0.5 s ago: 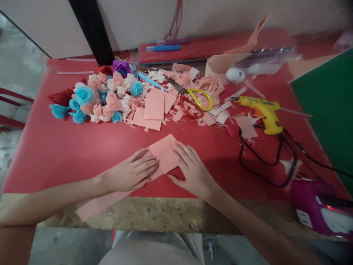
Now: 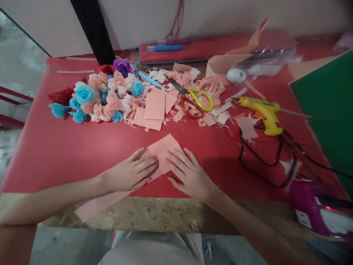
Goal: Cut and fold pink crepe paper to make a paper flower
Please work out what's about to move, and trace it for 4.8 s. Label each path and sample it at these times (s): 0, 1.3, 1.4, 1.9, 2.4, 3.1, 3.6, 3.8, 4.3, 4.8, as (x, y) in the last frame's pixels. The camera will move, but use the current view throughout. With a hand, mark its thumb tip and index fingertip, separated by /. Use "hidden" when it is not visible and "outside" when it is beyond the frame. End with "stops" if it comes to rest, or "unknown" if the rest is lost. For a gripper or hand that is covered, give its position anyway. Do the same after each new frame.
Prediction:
long pink crepe paper strip: (159, 157) (134, 184) (134, 180) (138, 174) (143, 167) (143, 171) (141, 175) (140, 175) (156, 165) (152, 162)
left hand: (150, 178)/(159, 166) (162, 180)/(171, 155) (162, 175)/(171, 152) (165, 165)/(178, 156) (170, 157)/(177, 139) (173, 164)/(182, 146) (177, 169)/(186, 158) (176, 167)/(189, 155) (151, 174)/(159, 156) (149, 174)/(160, 157)
right hand: (170, 173)/(164, 159) (166, 179)/(161, 163) (166, 180)/(160, 163) (165, 180)/(161, 165) (166, 181)/(161, 163) (165, 181)/(162, 165) (165, 182)/(164, 170) (164, 182)/(163, 169) (169, 175)/(163, 160) (169, 163)/(174, 136)

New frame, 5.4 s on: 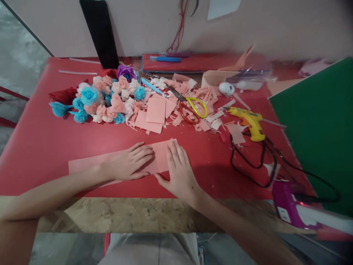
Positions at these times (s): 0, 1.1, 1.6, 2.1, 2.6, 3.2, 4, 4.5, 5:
long pink crepe paper strip: (154, 161) (163, 157) (162, 158) (159, 159) (155, 159) (156, 157) (157, 154) (153, 155) (153, 159)
left hand: (149, 174)/(155, 156) (148, 173)/(159, 159) (148, 172)/(159, 159) (148, 173)/(159, 159) (148, 170)/(154, 158) (147, 173)/(157, 158) (143, 182)/(161, 170) (146, 182)/(164, 170) (149, 188)/(168, 172)
right hand: (158, 170)/(166, 146) (192, 151)/(187, 148) (193, 151)/(189, 150) (181, 157)/(182, 140) (157, 174)/(163, 145) (169, 157)/(171, 137) (163, 159)/(169, 140) stops

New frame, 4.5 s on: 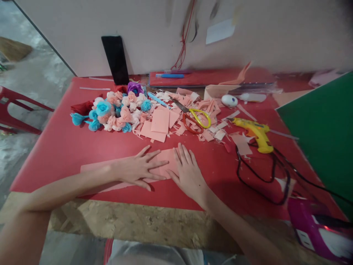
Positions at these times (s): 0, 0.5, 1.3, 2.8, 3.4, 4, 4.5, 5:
left hand: (149, 189)/(167, 178) (152, 195)/(171, 180) (154, 187)/(166, 179) (154, 193)/(169, 180) (156, 182)/(165, 164) (154, 178)/(163, 164) (153, 175)/(161, 159) (152, 187)/(163, 168)
right hand: (167, 168)/(174, 149) (167, 167)/(173, 148) (167, 167)/(173, 148) (184, 155)/(184, 157) (184, 155)/(183, 157) (171, 164)/(175, 144) (166, 166)/(172, 146) (180, 161)/(179, 146)

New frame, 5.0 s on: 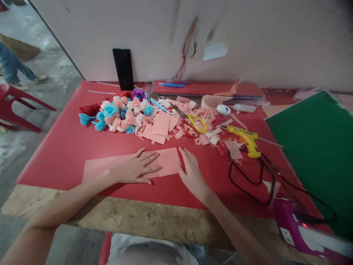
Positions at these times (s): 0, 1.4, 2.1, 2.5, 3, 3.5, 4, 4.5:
long pink crepe paper strip: (157, 163) (162, 163) (164, 162) (163, 163) (163, 164) (172, 159) (175, 157) (176, 158)
left hand: (151, 185)/(162, 167) (154, 189)/(165, 168) (160, 183)/(163, 157) (160, 181)/(157, 155) (160, 179)/(159, 154) (168, 176)/(172, 162) stops
right hand: (178, 162)/(177, 148) (178, 159)/(178, 161) (191, 153)/(187, 145) (192, 154)/(186, 142) (186, 154)/(185, 144) (192, 149)/(188, 146) (194, 148)/(189, 144) (195, 148)/(190, 144)

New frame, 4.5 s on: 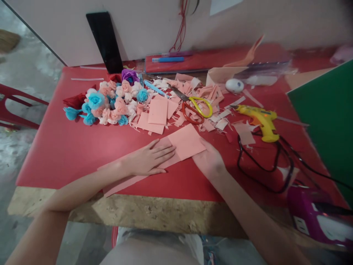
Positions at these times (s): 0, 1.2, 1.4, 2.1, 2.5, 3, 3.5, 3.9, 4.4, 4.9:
long pink crepe paper strip: (175, 149) (166, 162) (164, 154) (155, 155) (151, 158) (150, 158) (150, 154) (149, 153) (151, 155) (153, 156)
left hand: (167, 172)/(175, 153) (166, 172)/(172, 154) (166, 171)/(170, 159) (148, 174)/(156, 171) (139, 175)/(148, 172) (139, 176)/(148, 173) (143, 176)/(153, 165) (144, 176)/(151, 162) stops
right hand: (197, 136)/(191, 132) (180, 160)/(171, 139) (177, 162)/(167, 143) (173, 163)/(160, 145) (165, 164)/(155, 149) (156, 166)/(155, 148) (152, 171)/(156, 149) (153, 173)/(152, 154) (152, 172)/(152, 153) (160, 161)/(163, 142)

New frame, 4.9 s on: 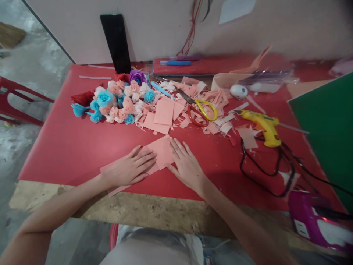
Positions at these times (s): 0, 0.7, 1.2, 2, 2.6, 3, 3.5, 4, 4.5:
long pink crepe paper strip: (158, 155) (156, 162) (156, 161) (156, 161) (156, 161) (157, 161) (159, 156) (164, 156) (169, 153)
left hand: (148, 175)/(156, 161) (142, 173)/(153, 168) (140, 173)/(152, 167) (140, 173)/(152, 167) (140, 172)/(152, 167) (140, 173)/(151, 167) (149, 177)/(158, 164) (159, 181)/(164, 163) (164, 182)/(167, 162)
right hand: (165, 161)/(168, 142) (172, 165)/(170, 153) (170, 165)/(168, 148) (158, 172)/(167, 146) (158, 170)/(167, 146) (160, 170)/(167, 147) (174, 155)/(179, 140) (178, 150)/(176, 138) (189, 141)/(182, 134)

